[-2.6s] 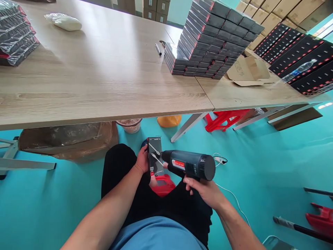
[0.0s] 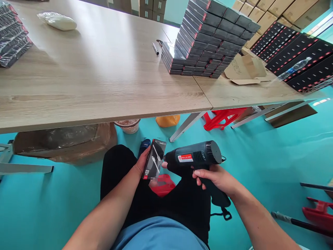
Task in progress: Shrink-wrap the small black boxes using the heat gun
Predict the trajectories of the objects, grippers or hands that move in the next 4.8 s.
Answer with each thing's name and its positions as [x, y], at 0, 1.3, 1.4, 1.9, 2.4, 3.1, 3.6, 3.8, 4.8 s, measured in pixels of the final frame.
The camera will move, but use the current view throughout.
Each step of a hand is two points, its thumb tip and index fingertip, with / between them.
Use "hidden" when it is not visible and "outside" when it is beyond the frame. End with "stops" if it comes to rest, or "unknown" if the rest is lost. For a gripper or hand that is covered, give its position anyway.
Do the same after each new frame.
black heat gun: [197, 158] [190, 175] [194, 166] [195, 170] [188, 169] [182, 171] [205, 169] [205, 169] [199, 145]
small black cable box: [155, 160] [152, 156] [154, 156] [151, 153] [148, 152] [146, 149] [149, 150] [148, 150] [156, 159]
left hand: [152, 146]/[162, 151] [148, 143]/[159, 145] [149, 143]/[160, 146] [144, 143]/[154, 144] [140, 146]/[148, 145] [137, 146]/[145, 144] [144, 148]/[146, 144] [144, 149]/[147, 144] [153, 155]/[154, 153]
right hand: [193, 167]/[192, 171] [190, 191]/[189, 193] [189, 182]/[187, 183] [190, 186]/[188, 188] [183, 183]/[180, 184] [180, 184]/[178, 188] [202, 180]/[196, 178] [204, 182]/[198, 180] [194, 156]/[190, 157]

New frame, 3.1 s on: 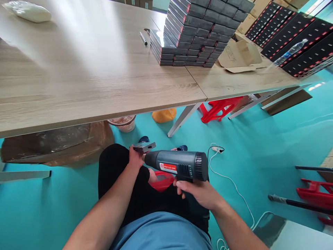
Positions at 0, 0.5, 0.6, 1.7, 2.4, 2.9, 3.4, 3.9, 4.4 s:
black heat gun: [180, 167] [203, 162] [203, 163] [195, 139] [188, 153] [191, 170] [207, 154] [204, 153] [187, 147]
small black cable box: [145, 147] [147, 148] [146, 148] [155, 157] [151, 154] [148, 151] [150, 158] stops
left hand: [135, 145]/[142, 142] [141, 146]/[144, 142] [141, 147]/[144, 142] [151, 153]/[152, 150] [147, 150]/[149, 147] [143, 143]/[147, 144] [148, 146]/[161, 146] [151, 147]/[162, 150] [152, 146]/[160, 150]
right hand: [178, 180]/[177, 183] [200, 174]/[195, 172] [202, 176]/[196, 174] [190, 151]/[187, 152] [185, 172]/[184, 172] [190, 187]/[191, 191] [205, 162]/[199, 162] [202, 161]/[198, 161] [182, 166]/[183, 170]

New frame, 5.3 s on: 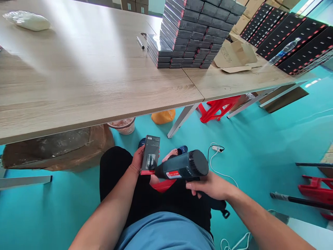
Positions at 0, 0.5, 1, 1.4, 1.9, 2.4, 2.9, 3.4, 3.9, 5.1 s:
black heat gun: [185, 167] [200, 159] [191, 157] [203, 159] [197, 163] [198, 152] [200, 143] [194, 148] [190, 151] [197, 153]
small black cable box: [150, 155] [146, 150] [145, 150] [145, 149] [145, 149] [153, 156] [155, 158] [154, 151] stops
left hand: [147, 144]/[157, 144] [139, 144]/[145, 142] unknown
right hand: [187, 182]/[190, 183] [193, 175]/[189, 175] [187, 169]/[183, 170] [201, 171]/[196, 170] [195, 175]/[191, 174] [195, 164]/[190, 163] [197, 155]/[192, 155] [193, 162]/[190, 162] [187, 168]/[185, 168] [195, 164]/[191, 164]

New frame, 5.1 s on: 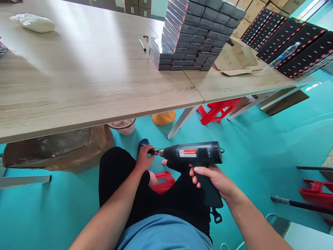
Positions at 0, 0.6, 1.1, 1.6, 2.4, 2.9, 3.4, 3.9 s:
black heat gun: [196, 155] [197, 151] [194, 153] [195, 148] [193, 149] [182, 147] [188, 147] [184, 164]
small black cable box: [153, 152] [155, 150] [154, 151] [152, 154] [150, 160] [150, 159] [150, 161] [144, 153]
right hand: [194, 167]/[190, 166] [191, 162]/[188, 163] [186, 165]/[183, 165] [188, 162]/[186, 164] [188, 162]/[186, 163] [181, 169]/[182, 171] [183, 164]/[183, 165] [182, 179]/[179, 181]

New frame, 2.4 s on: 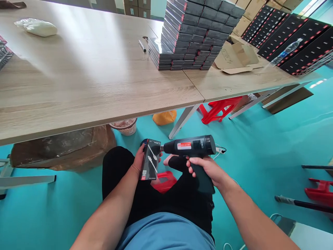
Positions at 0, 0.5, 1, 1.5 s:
black heat gun: [194, 147] [182, 146] [188, 145] [184, 163]
small black cable box: [151, 160] [151, 159] [151, 160] [145, 153]
left hand: [145, 143]/[159, 146] [146, 146]/[156, 146] [147, 145]/[157, 147] [138, 148]/[144, 146]
right hand: [188, 160]/[186, 162] [181, 167]/[182, 169] [184, 162]/[183, 164] [182, 177]/[179, 179]

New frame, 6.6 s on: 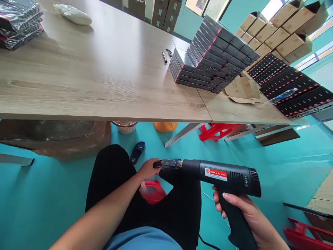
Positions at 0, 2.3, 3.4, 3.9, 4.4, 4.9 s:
black heat gun: [224, 178] [207, 185] [186, 165] [187, 152] [190, 178] [197, 175]
small black cable box: [165, 164] [153, 162] [151, 169] [150, 166] [149, 163] [151, 163]
left hand: [160, 168]/[162, 164] [150, 152]/[159, 155] [152, 153]/[156, 158] unknown
right hand: [222, 192]/[214, 189] [207, 200]/[198, 197] [179, 176]/[179, 180] [182, 162]/[182, 165] [187, 194]/[184, 193] [194, 184]/[188, 183]

